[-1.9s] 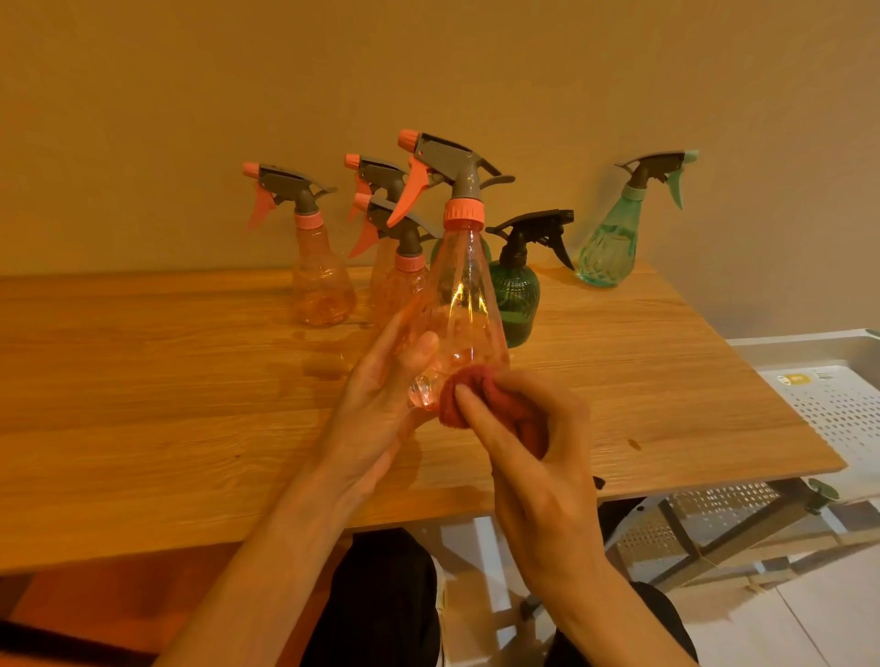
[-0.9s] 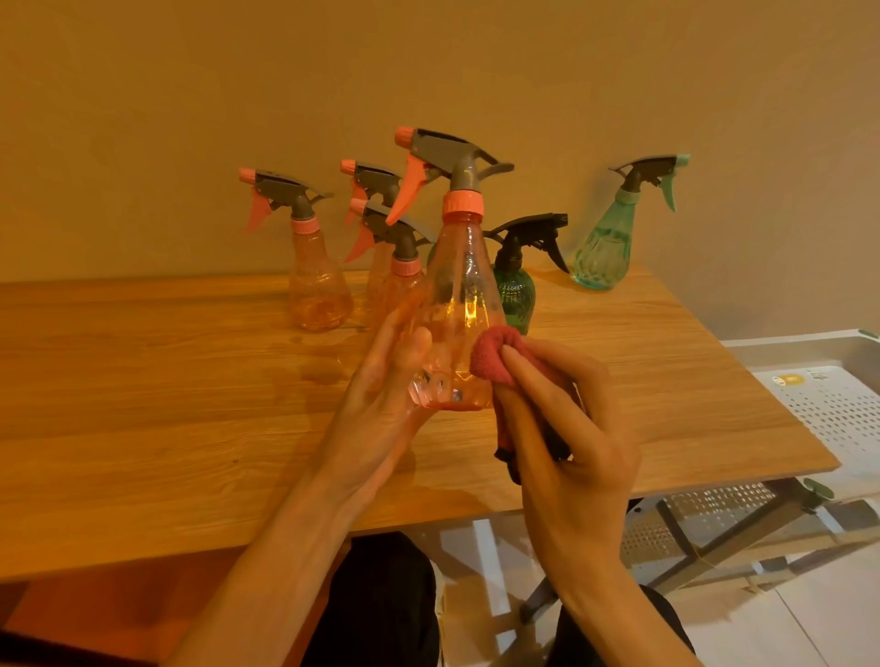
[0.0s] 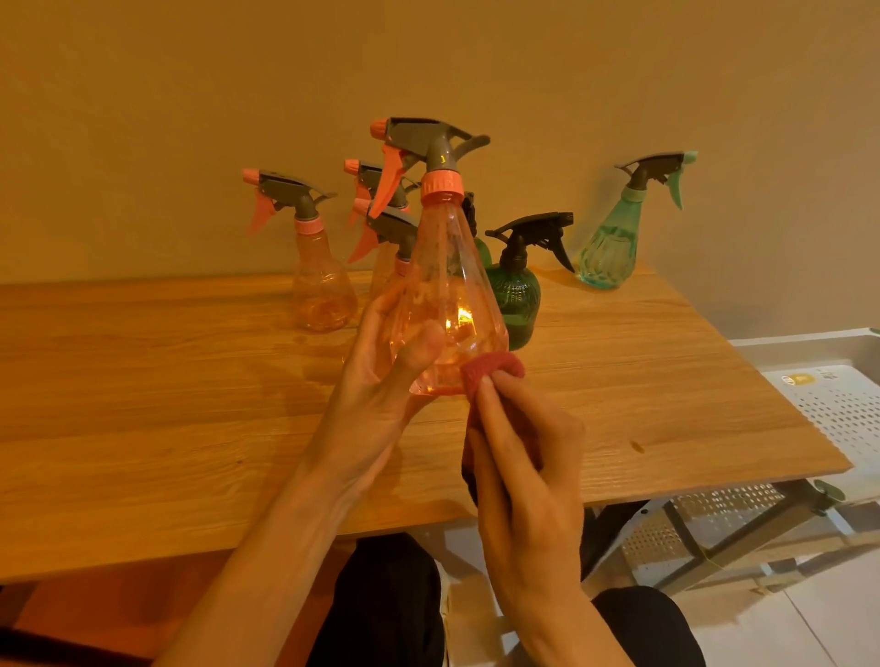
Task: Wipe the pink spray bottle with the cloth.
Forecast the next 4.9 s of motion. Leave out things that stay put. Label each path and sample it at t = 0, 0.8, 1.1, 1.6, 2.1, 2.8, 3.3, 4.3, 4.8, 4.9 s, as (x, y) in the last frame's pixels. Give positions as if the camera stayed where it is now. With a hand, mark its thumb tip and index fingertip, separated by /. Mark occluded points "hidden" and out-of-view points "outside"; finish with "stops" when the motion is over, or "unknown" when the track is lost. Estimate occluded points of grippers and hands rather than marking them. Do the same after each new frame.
pink spray bottle: (447, 278) (454, 289) (448, 297) (457, 307) (459, 312) (450, 302) (446, 295) (447, 293) (440, 294) (436, 292)
red cloth: (490, 375) (481, 312) (469, 286) (486, 261) (489, 249) (474, 279) (479, 317) (514, 381) (511, 339) (501, 356)
left hand: (456, 336)/(423, 276) (474, 366)/(428, 280) (472, 377)/(422, 283) (479, 386)/(430, 278) (479, 395)/(432, 284) (469, 373)/(421, 282) (470, 363)/(417, 281) (458, 351)/(427, 290) (473, 359)/(428, 289) (467, 354)/(424, 286)
right hand: (476, 427)/(500, 370) (483, 382)/(482, 314) (481, 339)/(480, 282) (499, 307)/(497, 249) (501, 294)/(498, 237) (488, 322)/(480, 266) (492, 362)/(485, 304) (504, 423)/(515, 366) (510, 379)/(510, 321) (495, 401)/(499, 343)

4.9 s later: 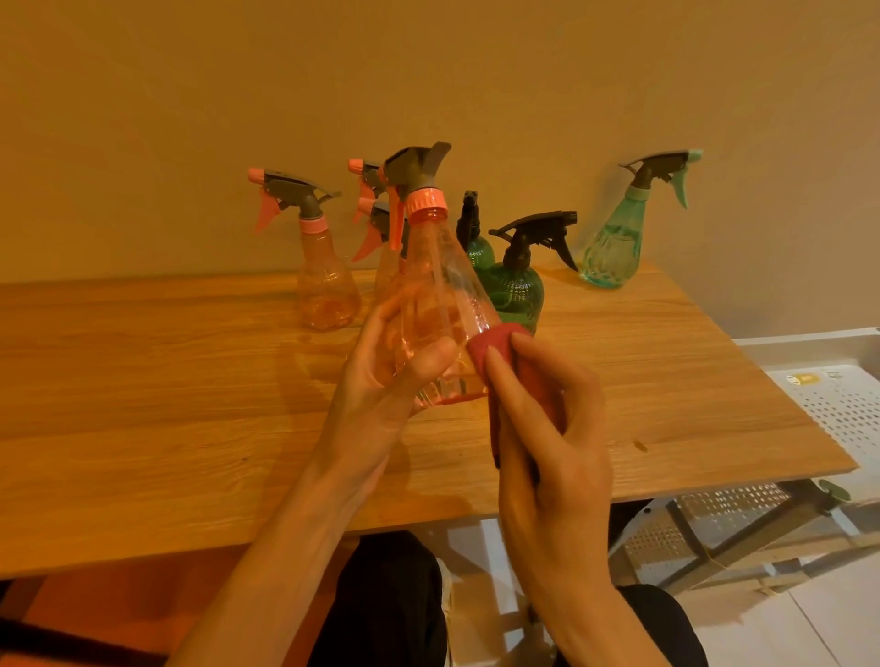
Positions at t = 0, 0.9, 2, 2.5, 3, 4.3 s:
pink spray bottle: (440, 292) (454, 308) (455, 316) (457, 308) (455, 299) (452, 299)
red cloth: (505, 355) (484, 331) (485, 368) (483, 306) (502, 414) (510, 372)
left hand: (471, 352)/(428, 285) (478, 374)/(424, 278) (463, 386)/(425, 282) (475, 378)/(430, 277) (467, 355)/(424, 275) (480, 372)/(419, 267)
right hand: (498, 399)/(502, 341) (497, 372)/(490, 318) (501, 411)/(484, 350) (497, 345)/(487, 292) (492, 444)/(490, 393) (526, 409)/(517, 350)

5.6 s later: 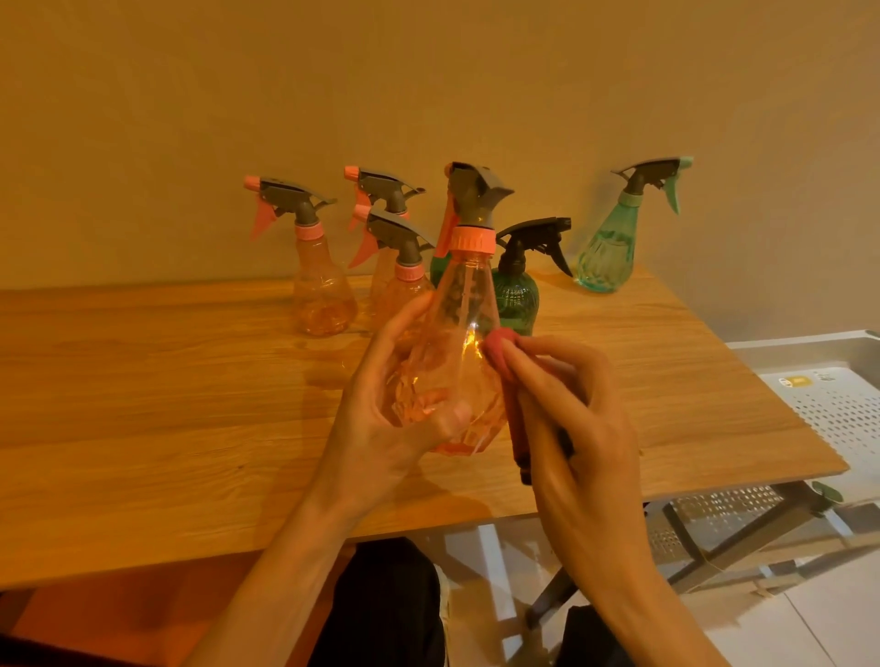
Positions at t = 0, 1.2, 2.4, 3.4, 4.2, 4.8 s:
pink spray bottle: (459, 327) (452, 317) (459, 305) (442, 302) (460, 322) (467, 331)
red cloth: (503, 360) (498, 422) (513, 374) (497, 421) (472, 262) (489, 299)
left hand: (474, 411)/(434, 293) (474, 395)/(421, 281) (483, 382)/(436, 303) (459, 370)/(414, 285) (478, 397)/(429, 300) (487, 412)/(439, 305)
right hand: (519, 387)/(507, 330) (522, 454)/(493, 401) (528, 405)/(515, 348) (495, 450)/(486, 394) (492, 276)/(472, 239) (507, 328)/(492, 279)

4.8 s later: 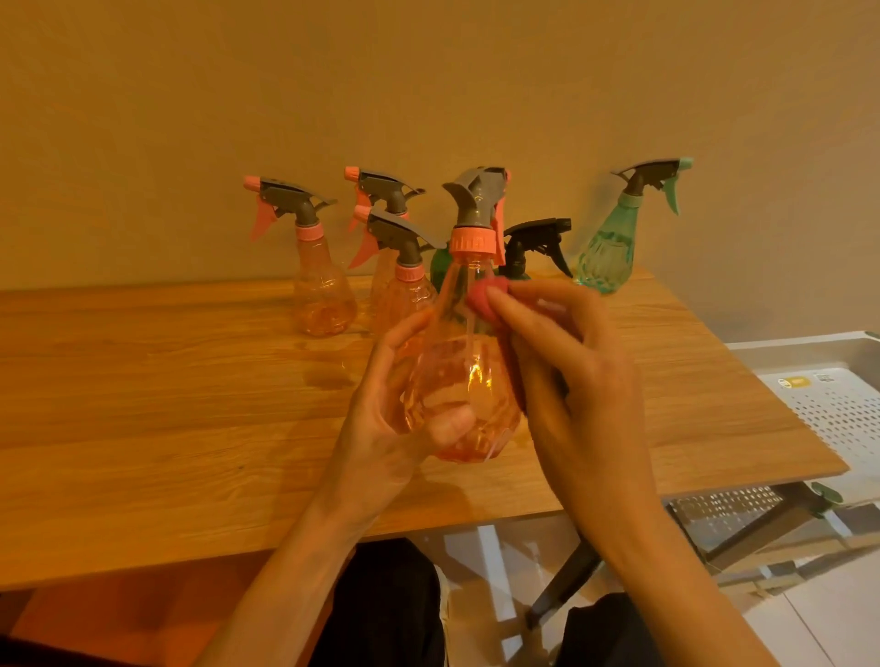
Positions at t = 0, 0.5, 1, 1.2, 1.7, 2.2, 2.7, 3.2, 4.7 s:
pink spray bottle: (467, 331) (442, 312) (454, 308) (454, 309) (453, 317) (443, 316) (454, 330) (452, 332) (473, 325)
red cloth: (490, 300) (497, 394) (524, 400) (511, 408) (515, 414) (497, 430) (470, 307) (472, 359) (519, 401)
left hand: (488, 413)/(439, 306) (463, 387)/(406, 290) (467, 387)/(434, 302) (484, 383)/(445, 302) (477, 391)/(439, 299) (462, 393)/(425, 300) (472, 408)/(425, 302) (467, 408)/(429, 306) (465, 399)/(442, 314)
right hand: (508, 329)/(492, 280) (519, 428)/(498, 373) (535, 426)/(518, 379) (518, 436)/(501, 390) (520, 442)/(511, 392) (493, 460)/(482, 406) (490, 336)/(476, 285) (491, 389)/(471, 340) (529, 423)/(517, 376)

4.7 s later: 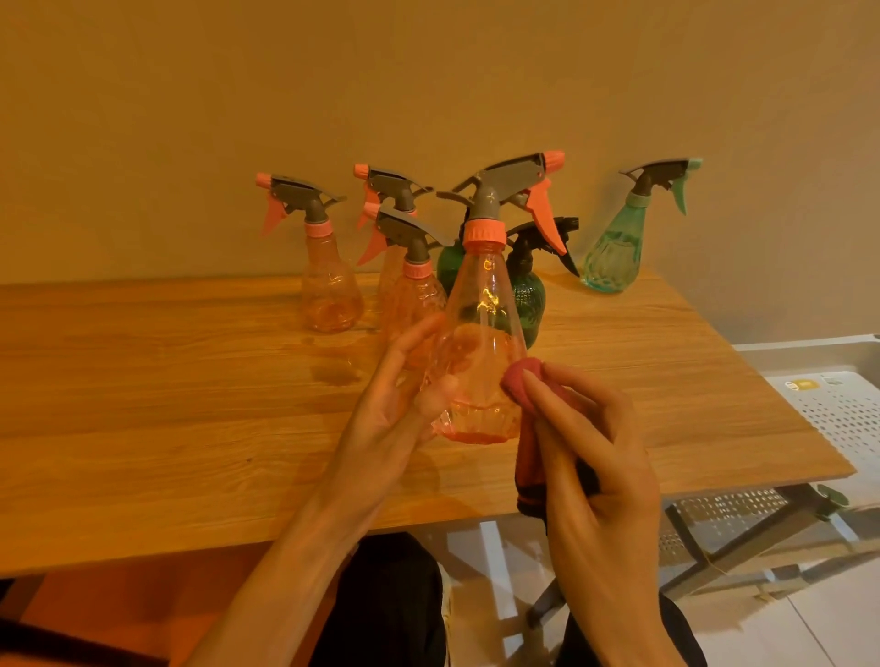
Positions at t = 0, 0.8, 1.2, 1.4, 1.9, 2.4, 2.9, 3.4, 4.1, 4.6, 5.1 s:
pink spray bottle: (481, 322) (475, 328) (461, 322) (473, 324) (461, 317) (458, 306) (466, 327) (475, 335) (478, 342) (458, 322) (459, 328)
red cloth: (525, 397) (487, 275) (503, 376) (501, 313) (517, 389) (499, 432) (504, 426) (518, 341) (514, 344) (522, 422) (526, 454)
left hand: (473, 393)/(450, 310) (486, 415)/(450, 316) (471, 406)/(431, 307) (484, 410)/(444, 310) (480, 402)/(435, 308) (473, 391)/(431, 294) (485, 410)/(440, 305) (507, 437)/(453, 317) (488, 435)/(455, 323) (498, 413)/(449, 303) (486, 420)/(458, 313)
right hand: (535, 419)/(524, 372) (506, 298)/(495, 255) (504, 386)/(496, 341) (510, 327)/(505, 284) (512, 395)/(508, 342) (504, 450)/(502, 405) (516, 440)/(513, 399) (530, 357)/(527, 317) (533, 356)/(517, 317) (530, 428)/(526, 375) (530, 450)/(536, 397)

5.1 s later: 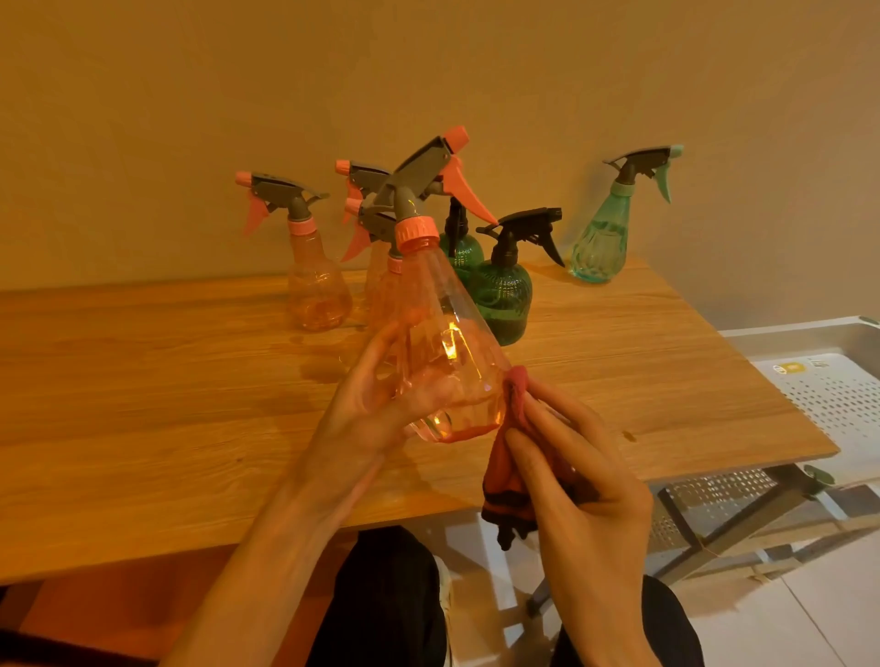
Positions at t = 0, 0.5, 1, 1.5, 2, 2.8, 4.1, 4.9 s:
pink spray bottle: (439, 319) (440, 324) (472, 353) (459, 355) (452, 353) (440, 365) (449, 376) (450, 373)
red cloth: (510, 443) (513, 463) (494, 253) (471, 273) (466, 290) (443, 279) (513, 226) (518, 257)
left hand: (465, 409)/(439, 305) (472, 405)/(430, 299) (504, 475)/(457, 321) (513, 461)/(457, 316) (504, 445)/(448, 313) (491, 451)/(435, 321) (495, 487)/(439, 346) (483, 483)/(437, 343)
right hand: (514, 439)/(518, 386) (517, 455)/(510, 407) (508, 298)/(507, 242) (486, 331)/(479, 273) (481, 332)/(475, 278) (459, 334)/(454, 270) (512, 271)/(517, 212) (520, 298)/(523, 241)

